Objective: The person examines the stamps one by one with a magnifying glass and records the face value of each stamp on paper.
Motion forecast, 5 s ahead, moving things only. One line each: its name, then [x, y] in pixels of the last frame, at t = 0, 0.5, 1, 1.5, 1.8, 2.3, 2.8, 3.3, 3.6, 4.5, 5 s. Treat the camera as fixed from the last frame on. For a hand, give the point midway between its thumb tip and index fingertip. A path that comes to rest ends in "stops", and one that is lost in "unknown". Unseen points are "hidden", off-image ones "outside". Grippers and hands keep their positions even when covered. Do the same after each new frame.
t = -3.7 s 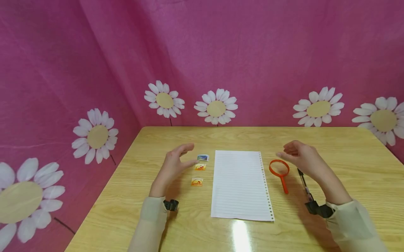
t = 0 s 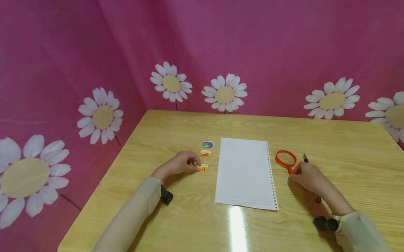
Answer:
orange magnifying glass: [287, 162] [287, 159] [284, 160] [280, 162] [278, 162] [273, 164] [268, 162] [262, 165] [258, 165] [248, 167] [241, 168]
right hand: [291, 174] [293, 172] [293, 172] [291, 172] [288, 172] [284, 173] [281, 172] [275, 172] [271, 172] [262, 172] [256, 172]

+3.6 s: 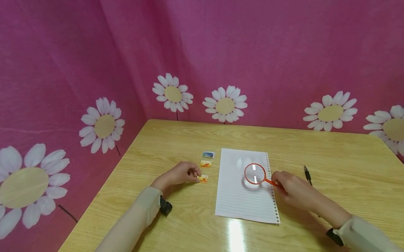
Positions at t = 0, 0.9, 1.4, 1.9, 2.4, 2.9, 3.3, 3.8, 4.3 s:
orange magnifying glass: [259, 176] [249, 178] [242, 178] [236, 178] [230, 179] [225, 180] [221, 180] [218, 180] [215, 180]
right hand: [272, 183] [263, 183] [258, 182] [251, 181] [245, 181] [240, 181] [237, 181] [234, 181] [232, 181]

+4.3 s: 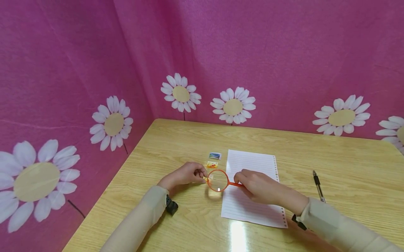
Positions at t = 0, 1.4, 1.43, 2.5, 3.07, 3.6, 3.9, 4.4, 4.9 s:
orange magnifying glass: [222, 181] [220, 182] [220, 182] [225, 183] [230, 183] [240, 183] [244, 183] [254, 182] [264, 182]
right hand: [239, 183] [237, 183] [237, 183] [242, 184] [247, 184] [256, 185] [261, 185] [270, 186] [280, 187]

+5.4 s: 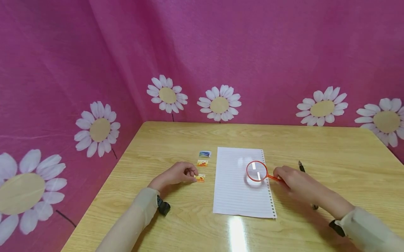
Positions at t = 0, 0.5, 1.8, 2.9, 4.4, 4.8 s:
orange magnifying glass: [261, 173] [268, 174] [282, 173] [285, 168] [283, 172] [283, 172]
right hand: [276, 179] [282, 179] [296, 180] [292, 178] [287, 188] [287, 187]

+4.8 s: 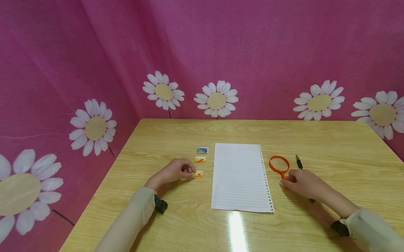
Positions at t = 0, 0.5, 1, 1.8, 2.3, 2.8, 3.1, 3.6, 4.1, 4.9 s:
left hand: [198, 172] [197, 165] [198, 166] [203, 167] [208, 170] [213, 179] [217, 186] [217, 194] [216, 199] [216, 200]
right hand: [284, 182] [285, 173] [286, 173] [291, 171] [294, 166] [295, 163] [296, 161] [297, 161] [297, 161] [296, 157]

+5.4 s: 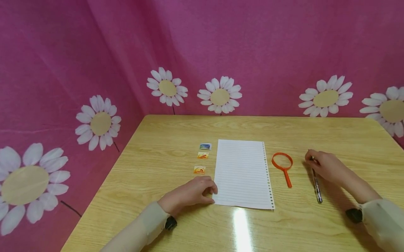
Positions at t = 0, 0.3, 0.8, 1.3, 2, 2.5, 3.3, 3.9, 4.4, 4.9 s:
black ballpoint pen: [315, 177] [314, 175] [307, 173] [313, 150] [313, 163] [300, 161] [271, 159] [260, 164] [251, 164] [252, 160]
right hand: [305, 160] [307, 162] [307, 163] [299, 158] [288, 162] [275, 160] [254, 160] [244, 165] [237, 164] [239, 164]

